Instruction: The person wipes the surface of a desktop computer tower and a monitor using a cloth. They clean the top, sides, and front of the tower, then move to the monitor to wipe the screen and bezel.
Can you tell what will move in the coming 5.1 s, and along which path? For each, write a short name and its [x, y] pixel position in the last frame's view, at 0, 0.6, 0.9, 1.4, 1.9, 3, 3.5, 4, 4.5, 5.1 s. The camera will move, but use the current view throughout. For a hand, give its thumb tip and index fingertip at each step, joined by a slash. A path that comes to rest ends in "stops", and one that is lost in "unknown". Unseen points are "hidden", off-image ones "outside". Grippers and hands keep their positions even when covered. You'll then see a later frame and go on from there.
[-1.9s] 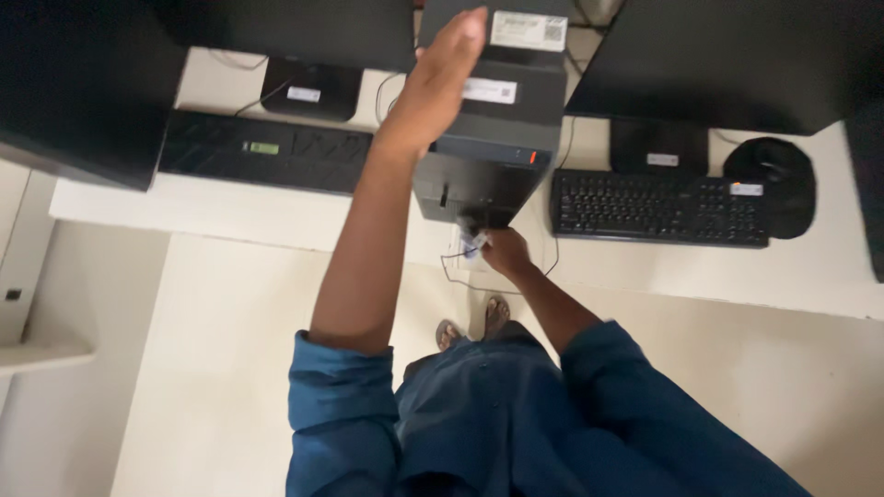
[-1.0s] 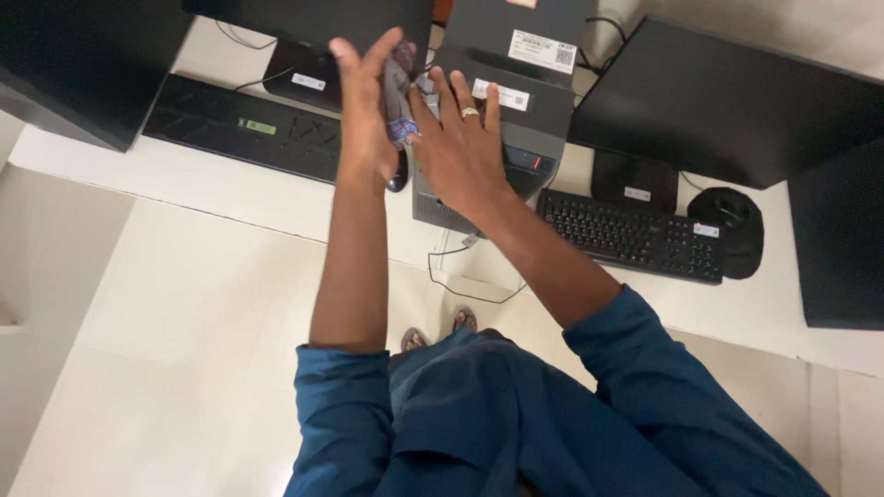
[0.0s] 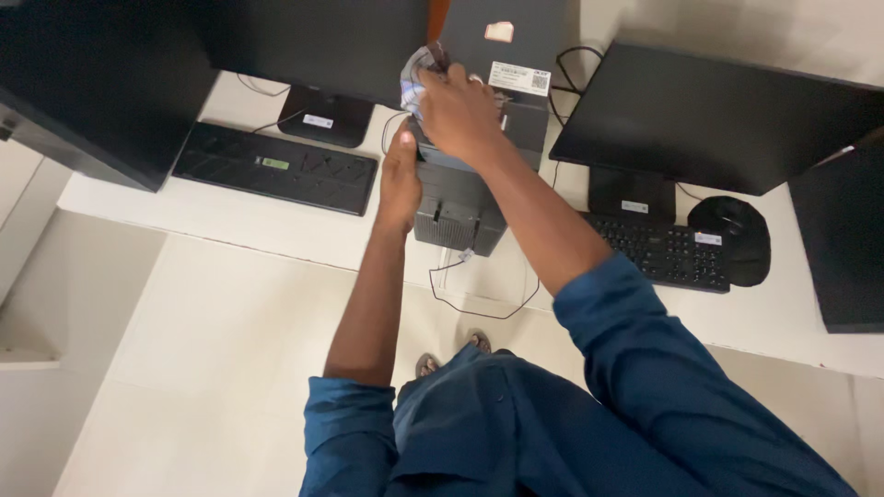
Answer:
grey and blue striped cloth: [421, 77] [524, 105] [492, 115] [528, 169] [784, 103] [670, 40] [753, 66] [724, 59] [742, 60] [841, 89]
left hand: [407, 133]/[412, 117] [416, 129]/[414, 113] [414, 128]/[413, 113] [427, 129]/[395, 89] [661, 95]/[637, 62] [604, 32]/[599, 47] [610, 25]/[602, 57] [615, 24]/[610, 54] [612, 28]/[607, 50] [620, 27]/[612, 52]
right hand: [427, 100]/[422, 74] [526, 147]/[531, 122] [486, 159]/[489, 133] [550, 202]/[543, 193] [794, 138]/[806, 102] [644, 74]/[647, 37] [716, 97]/[731, 68] [664, 98]/[704, 58] [707, 86]/[731, 56] [796, 103]/[826, 79]

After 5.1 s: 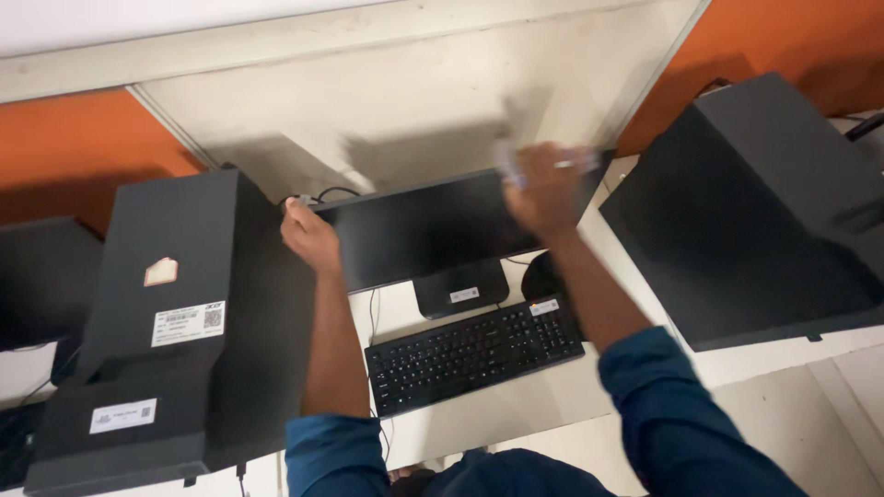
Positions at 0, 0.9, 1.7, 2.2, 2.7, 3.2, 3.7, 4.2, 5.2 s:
grey and blue striped cloth: [539, 160] [531, 166] [367, 201] [387, 284] [521, 193] [427, 280] [529, 168] [439, 209] [535, 156]
left hand: [290, 199]/[309, 214] [287, 194]/[306, 207] [295, 195]/[319, 200] [278, 202]/[310, 215] [266, 202]/[302, 218] stops
right hand: [510, 185]/[521, 156] [482, 194]/[517, 163] [370, 253]/[348, 226] [394, 306]/[366, 297] [495, 217]/[506, 188] [435, 315]/[413, 283] [473, 202]/[518, 167] [438, 232]/[422, 214] [506, 189]/[512, 160]

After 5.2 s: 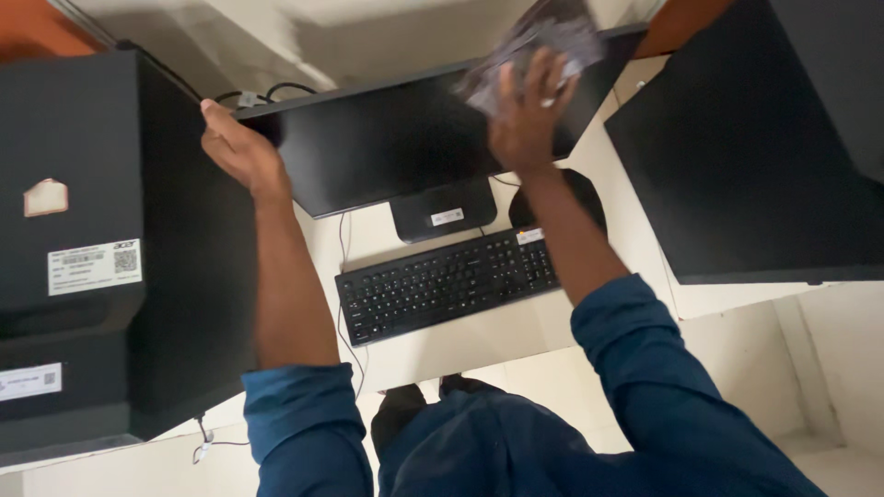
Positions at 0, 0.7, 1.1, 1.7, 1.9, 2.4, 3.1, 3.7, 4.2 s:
grey and blue striped cloth: [536, 58] [433, 193] [491, 176] [424, 108] [401, 184] [366, 118] [432, 194] [495, 171] [353, 204]
left hand: [204, 104]/[245, 129] [206, 104]/[247, 132] [202, 104]/[249, 124] [207, 99]/[248, 128] [209, 100]/[251, 124] [220, 99]/[255, 111] [220, 99]/[255, 131] [222, 98]/[254, 128] [229, 100]/[263, 122]
right hand: [497, 100]/[508, 62] [408, 209]/[430, 178] [461, 189]/[495, 165] [386, 171]/[406, 115] [398, 234]/[387, 193] [343, 174]/[338, 127] [460, 218]/[419, 195] [474, 184]/[508, 159] [342, 221]/[354, 196]

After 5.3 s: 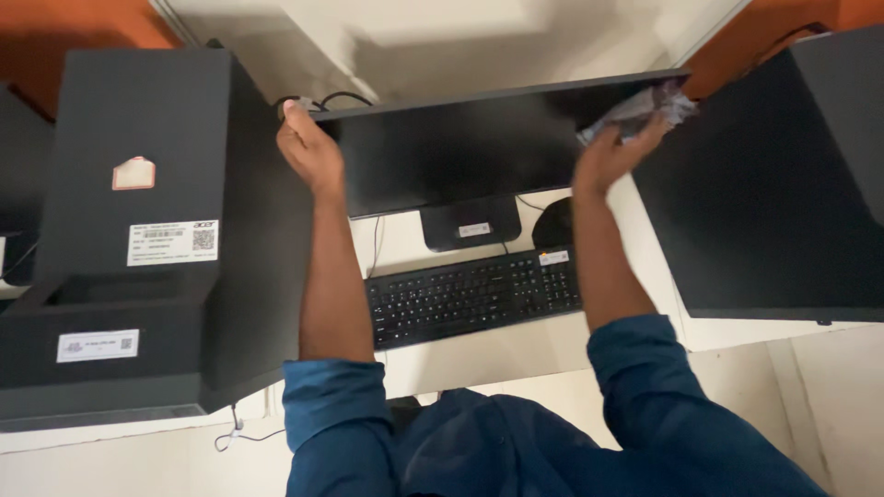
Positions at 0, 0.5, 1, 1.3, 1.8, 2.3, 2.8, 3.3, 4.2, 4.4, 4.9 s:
grey and blue striped cloth: [639, 113] [477, 110] [619, 143] [498, 194] [503, 95] [458, 203] [527, 181] [379, 215] [347, 135] [417, 128] [557, 107]
left hand: [290, 104]/[317, 126] [288, 104]/[314, 132] [287, 108]/[312, 135] [283, 110]/[309, 133] [283, 109]/[312, 130] [279, 111]/[304, 133] [277, 113]/[302, 138] [285, 113]/[307, 142] [281, 109]/[307, 126] stops
right hand: [611, 125]/[657, 112] [453, 160]/[452, 125] [577, 156]/[622, 141] [452, 223]/[486, 188] [456, 149]/[467, 114] [472, 233]/[441, 209] [514, 191]/[543, 174] [380, 222]/[383, 219] [362, 146]/[374, 114] [437, 132]/[445, 109] [567, 113]/[577, 82]

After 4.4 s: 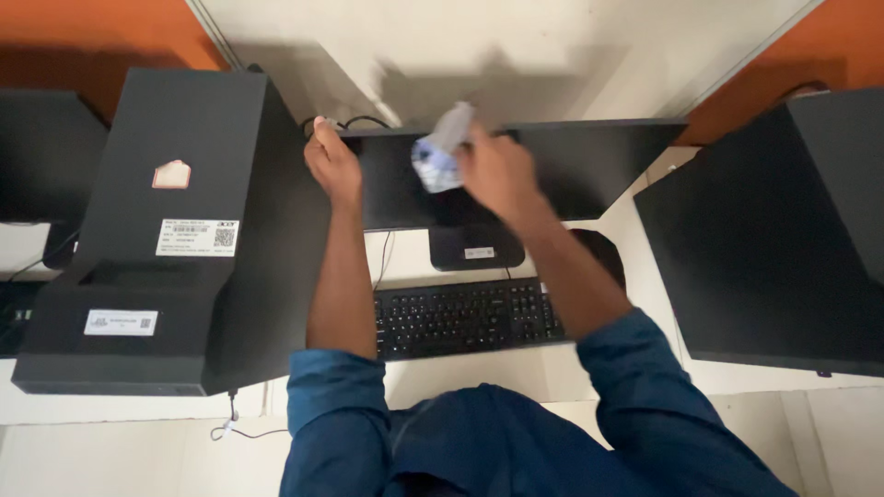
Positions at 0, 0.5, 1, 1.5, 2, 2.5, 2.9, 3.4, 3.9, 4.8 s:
grey and blue striped cloth: [442, 148] [578, 135] [401, 120] [546, 126] [611, 115] [550, 116] [641, 131] [588, 183] [481, 142] [614, 193]
right hand: [461, 152]/[469, 131] [587, 141]/[598, 112] [378, 165]/[378, 118] [535, 148]/[550, 111] [575, 133]/[595, 103] [521, 144]/[537, 116] [607, 156]/[631, 137] [581, 187]/[596, 178] [471, 168]/[473, 153] [606, 207]/[620, 189]

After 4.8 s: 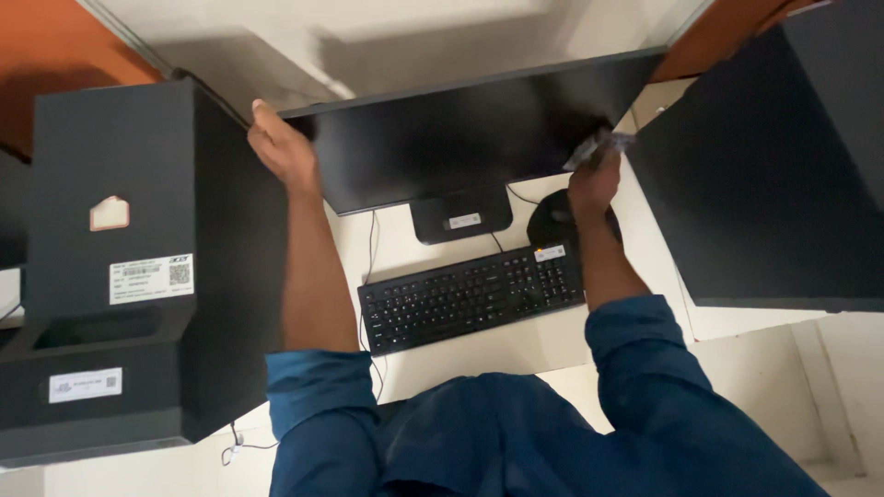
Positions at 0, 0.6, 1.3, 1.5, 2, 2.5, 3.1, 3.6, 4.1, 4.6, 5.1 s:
grey and blue striped cloth: [598, 148] [448, 197] [388, 213] [454, 202] [494, 113] [400, 202] [356, 145] [354, 209] [379, 140] [583, 70] [363, 110]
left hand: [255, 102]/[285, 129] [263, 106]/[289, 121] [270, 110]/[294, 134] [269, 108]/[294, 134] [270, 107]/[297, 130] [274, 107]/[299, 133] [271, 106]/[296, 132] [275, 105]/[304, 128] [262, 107]/[301, 125] stops
right hand: [591, 163]/[603, 143] [447, 207]/[448, 188] [396, 221]/[398, 214] [464, 207]/[463, 193] [490, 116]/[498, 113] [402, 207]/[406, 205] [360, 152]/[368, 136] [350, 208]/[346, 192] [384, 137]/[387, 128] [529, 83]/[532, 59] [310, 130]/[291, 105]

